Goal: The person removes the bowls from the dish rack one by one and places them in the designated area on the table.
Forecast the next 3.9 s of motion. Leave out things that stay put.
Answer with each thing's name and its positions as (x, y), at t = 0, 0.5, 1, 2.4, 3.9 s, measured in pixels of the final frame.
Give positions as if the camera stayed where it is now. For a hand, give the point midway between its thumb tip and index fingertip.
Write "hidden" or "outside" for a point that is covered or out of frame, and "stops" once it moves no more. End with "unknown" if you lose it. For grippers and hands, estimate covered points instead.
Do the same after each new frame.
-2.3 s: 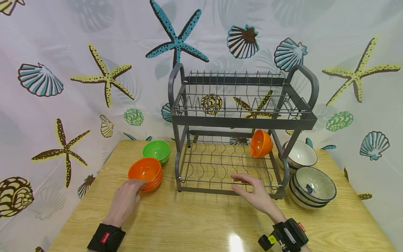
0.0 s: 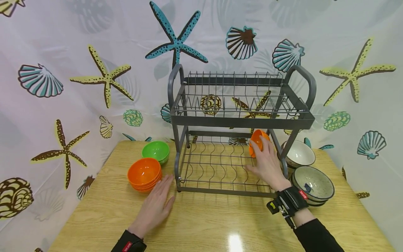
right hand: (247, 152) (249, 149) (249, 148) (251, 144) (249, 140)

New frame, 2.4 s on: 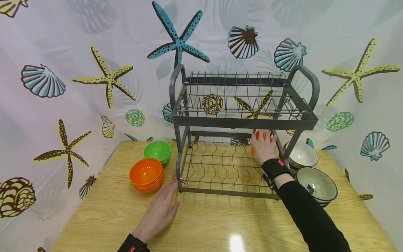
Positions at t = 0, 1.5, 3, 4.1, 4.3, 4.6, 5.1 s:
orange plastic bowl: (262, 141) (260, 135) (245, 155) (227, 185) (225, 186) (224, 188) (218, 188)
left hand: (180, 188) (180, 189) (192, 187) (217, 196) (217, 198) (215, 200) (208, 201)
right hand: (253, 143) (251, 140) (243, 154) (225, 181) (223, 182) stops

